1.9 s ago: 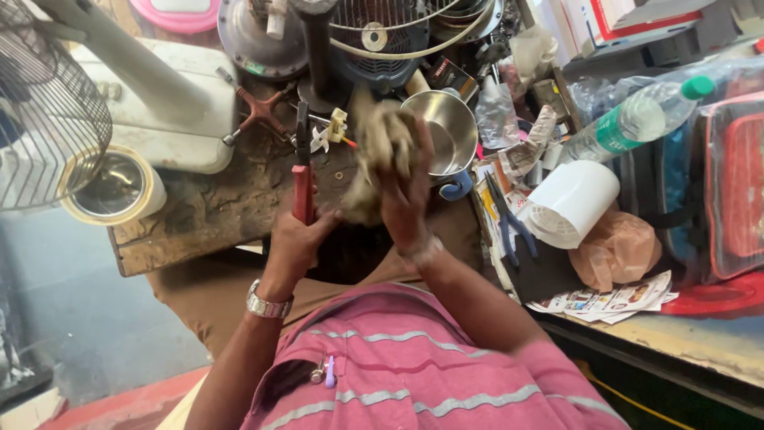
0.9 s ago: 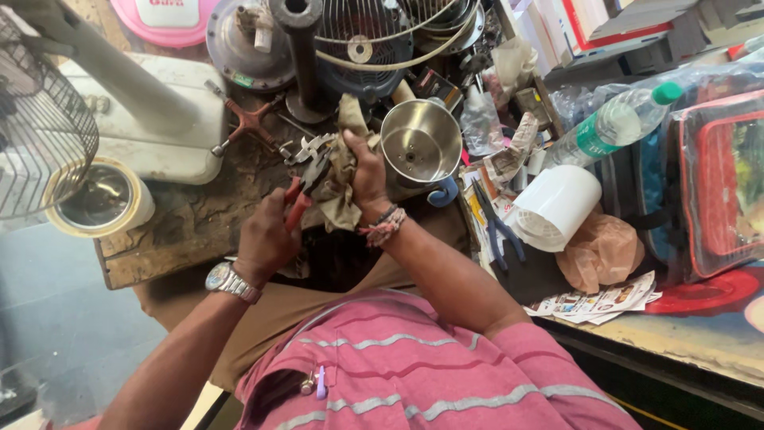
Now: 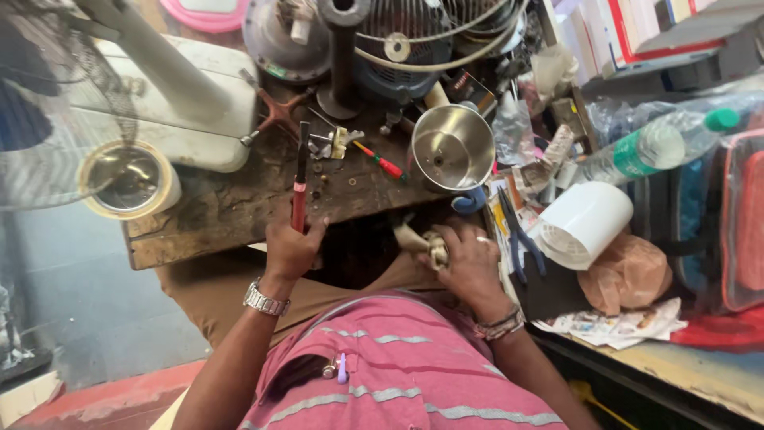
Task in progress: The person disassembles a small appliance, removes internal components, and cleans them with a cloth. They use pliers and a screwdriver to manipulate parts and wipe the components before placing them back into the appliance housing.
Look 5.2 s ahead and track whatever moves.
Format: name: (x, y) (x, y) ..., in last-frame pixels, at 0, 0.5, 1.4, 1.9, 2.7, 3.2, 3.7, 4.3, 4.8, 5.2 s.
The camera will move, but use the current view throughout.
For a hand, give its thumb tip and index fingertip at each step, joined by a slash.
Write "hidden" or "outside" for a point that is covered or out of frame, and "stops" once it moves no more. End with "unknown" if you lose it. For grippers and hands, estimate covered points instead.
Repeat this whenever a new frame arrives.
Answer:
red-handled pliers: (300, 185) (318, 198) (285, 204) (264, 209) (259, 203) (260, 204) (257, 203) (260, 204) (268, 200) (238, 199)
dirty beige cloth: (427, 245) (457, 252) stops
round yellowish coupler: (340, 143) (351, 163) (314, 172) (290, 174) (284, 168) (286, 170) (280, 169) (291, 176) (313, 184) (313, 184)
small metal shaft: (320, 137) (334, 157) (301, 167) (274, 173) (269, 166) (270, 168) (264, 167) (273, 168) (320, 167) (311, 191)
left hand: (323, 220)/(304, 205) (337, 234)/(313, 217) (314, 242)/(287, 232) (300, 238)/(273, 237) (297, 234)/(269, 234) (296, 233)/(267, 233) (287, 228)/(248, 225) (286, 230)/(273, 240) (287, 231)/(275, 234) (294, 206)/(290, 198)
right hand: (420, 262)/(438, 226) (394, 184)/(381, 172) (351, 152)/(339, 158) (333, 161)/(312, 174) (337, 163)/(314, 177) (334, 164)/(309, 169) (328, 169)/(314, 175) (310, 184)/(308, 177) (328, 176)/(324, 169) (326, 197)/(323, 193)

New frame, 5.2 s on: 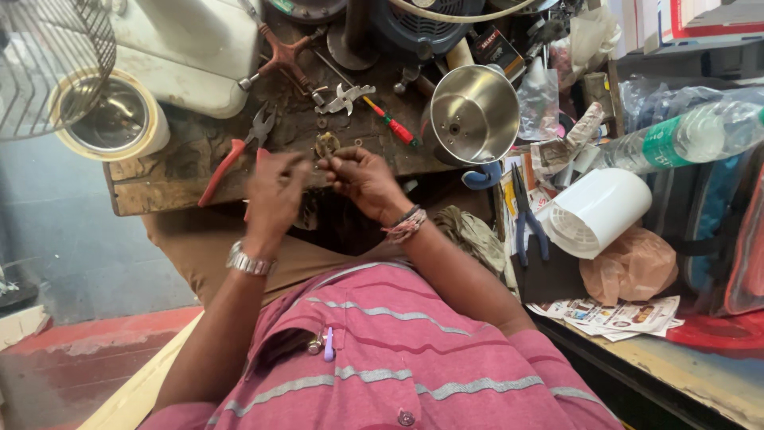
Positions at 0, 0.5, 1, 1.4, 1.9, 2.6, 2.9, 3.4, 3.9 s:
small metal shaft: (325, 153) (311, 151) (315, 141) (336, 146) (338, 144) (304, 126) (306, 127) (313, 140) (325, 138)
left hand: (306, 168)/(302, 159) (314, 163)/(318, 160) (318, 154)/(321, 146) (338, 157)/(341, 149) (336, 157)/(338, 147) (308, 140)/(305, 133) (309, 141)/(313, 135) (316, 154)/(315, 144) (326, 150)/(327, 143)
right hand: (340, 161)/(337, 156) (335, 127)/(328, 121) (331, 123)/(333, 113) (349, 135)/(341, 126) (348, 146)/(339, 135) (372, 155)/(373, 142) (359, 142)/(361, 131) (357, 102)/(346, 91) (366, 118)/(367, 110)

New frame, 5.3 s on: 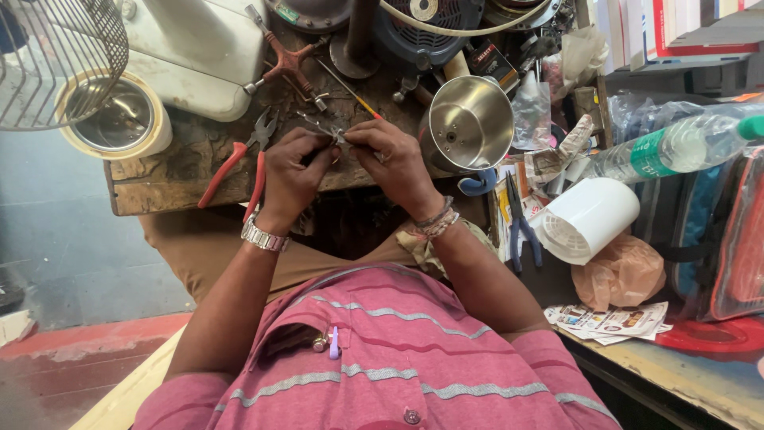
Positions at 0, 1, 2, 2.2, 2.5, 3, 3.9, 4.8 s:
dirty beige cloth: (436, 248) (436, 248) (436, 248) (436, 248) (436, 248) (436, 248) (436, 248) (459, 246)
steel mixer blade: (332, 134) (274, 150) (332, 137) (336, 132) (344, 137) (343, 142) (335, 139) (407, 110)
small metal shaft: (338, 139) (277, 147) (334, 143) hidden hidden hidden hidden (388, 112)
left hand: (335, 151)/(333, 140) (276, 164)/(277, 157) (331, 156)/(333, 148) (341, 153)/(340, 142) (342, 156)/(343, 149) (342, 156)/(343, 149) (340, 158)/(341, 151) (446, 277)/(477, 260)
right hand: (354, 151)/(348, 134) (328, 164)/(321, 130) (345, 141)/(342, 127) (346, 138)/(349, 128) (351, 143)/(347, 136) (355, 142)/(347, 133) (352, 142)/(345, 136) (421, 111)/(414, 98)

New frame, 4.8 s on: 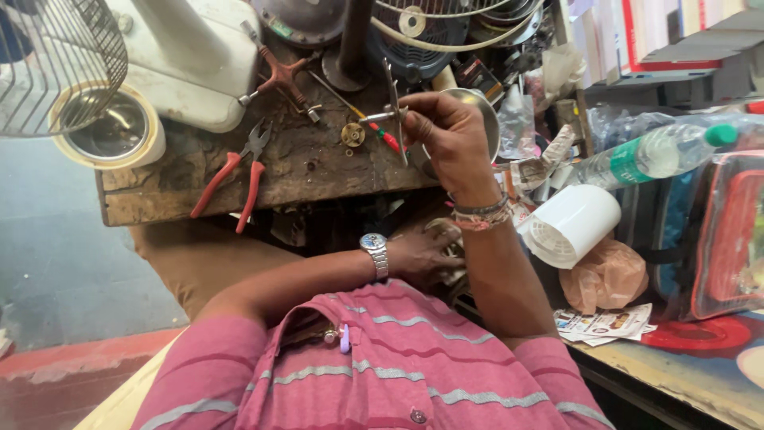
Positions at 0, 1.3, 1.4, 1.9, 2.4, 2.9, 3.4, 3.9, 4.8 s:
dirty beige cloth: (449, 248) (316, 155) (313, 155) (315, 137) (306, 136) (304, 141) (240, 100) (235, 127) (263, 139)
red cross socket wrench: (282, 74) (282, 74) (282, 74) (282, 74) (282, 74) (282, 74) (282, 74) (275, 70) (369, 123)
steel mixer blade: (395, 113) (327, 150) (326, 145) (320, 121) hidden hidden hidden hidden hidden
left hand: (436, 280)/(467, 263) (313, 142)/(324, 130) (313, 131)/(326, 125) (286, 130)/(304, 117) (298, 128)/(295, 113) (300, 125)/(307, 120) (208, 67)/(223, 55) (209, 114)/(225, 102) (244, 129)/(257, 124)
right hand: (409, 116)/(403, 104) (331, 169)/(329, 153) (329, 170)/(327, 154) (334, 155)/(329, 138) (328, 156)/(329, 143) (326, 171)/(309, 156) (258, 227)/(236, 208) (312, 126)/(313, 109) (370, 134)/(363, 110)

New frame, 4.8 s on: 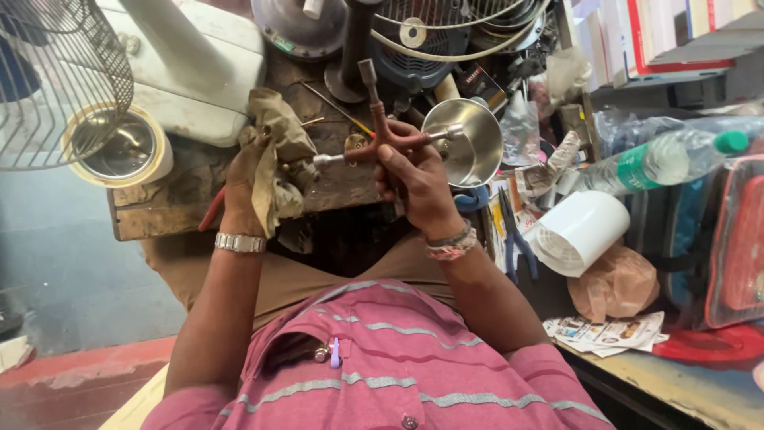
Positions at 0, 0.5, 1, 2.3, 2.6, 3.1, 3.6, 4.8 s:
dirty beige cloth: (279, 149) (313, 127) (332, 139) (344, 158) (326, 151) (329, 180) (315, 151) (348, 147)
red cross socket wrench: (384, 142) (411, 226) (416, 220) (405, 166) (379, 175) (398, 247) (380, 233) (364, 267)
left hand: (261, 139)/(273, 134) (309, 118)/(307, 110) (333, 145)/(329, 130) (324, 137)/(352, 123) (304, 130)/(324, 119) (321, 153)/(340, 157) (292, 124)/(314, 116) (354, 164)/(348, 142)
right hand: (384, 146)/(377, 121) (395, 202)/(386, 219) (391, 203)/(374, 199) (379, 145)/(403, 104) (397, 163)/(393, 130) (348, 204)/(351, 187) (370, 192)/(411, 147) (397, 185)/(370, 172)

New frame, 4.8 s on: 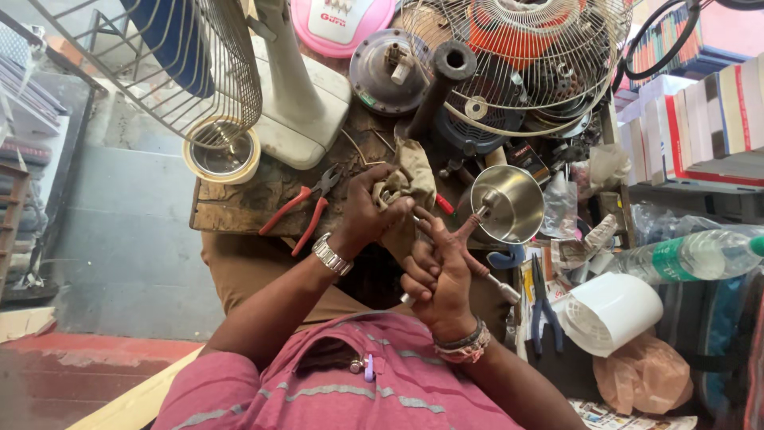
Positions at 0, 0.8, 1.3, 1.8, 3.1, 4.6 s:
dirty beige cloth: (406, 185) (390, 187) (382, 177) (403, 197) (411, 203) (384, 223)
red cross socket wrench: (454, 244) (457, 231) (460, 228) (456, 245) (469, 242) (449, 268)
left hand: (409, 200)/(406, 181) (357, 156)/(387, 170) (389, 173)/(379, 150) (417, 196)/(417, 169) (392, 188)/(396, 154) (400, 232)/(400, 227)
right hand: (444, 223)/(421, 209) (460, 208)/(430, 200) (464, 203)/(428, 196) (449, 215)/(434, 234) (464, 214)/(445, 223) (425, 262)/(425, 258)

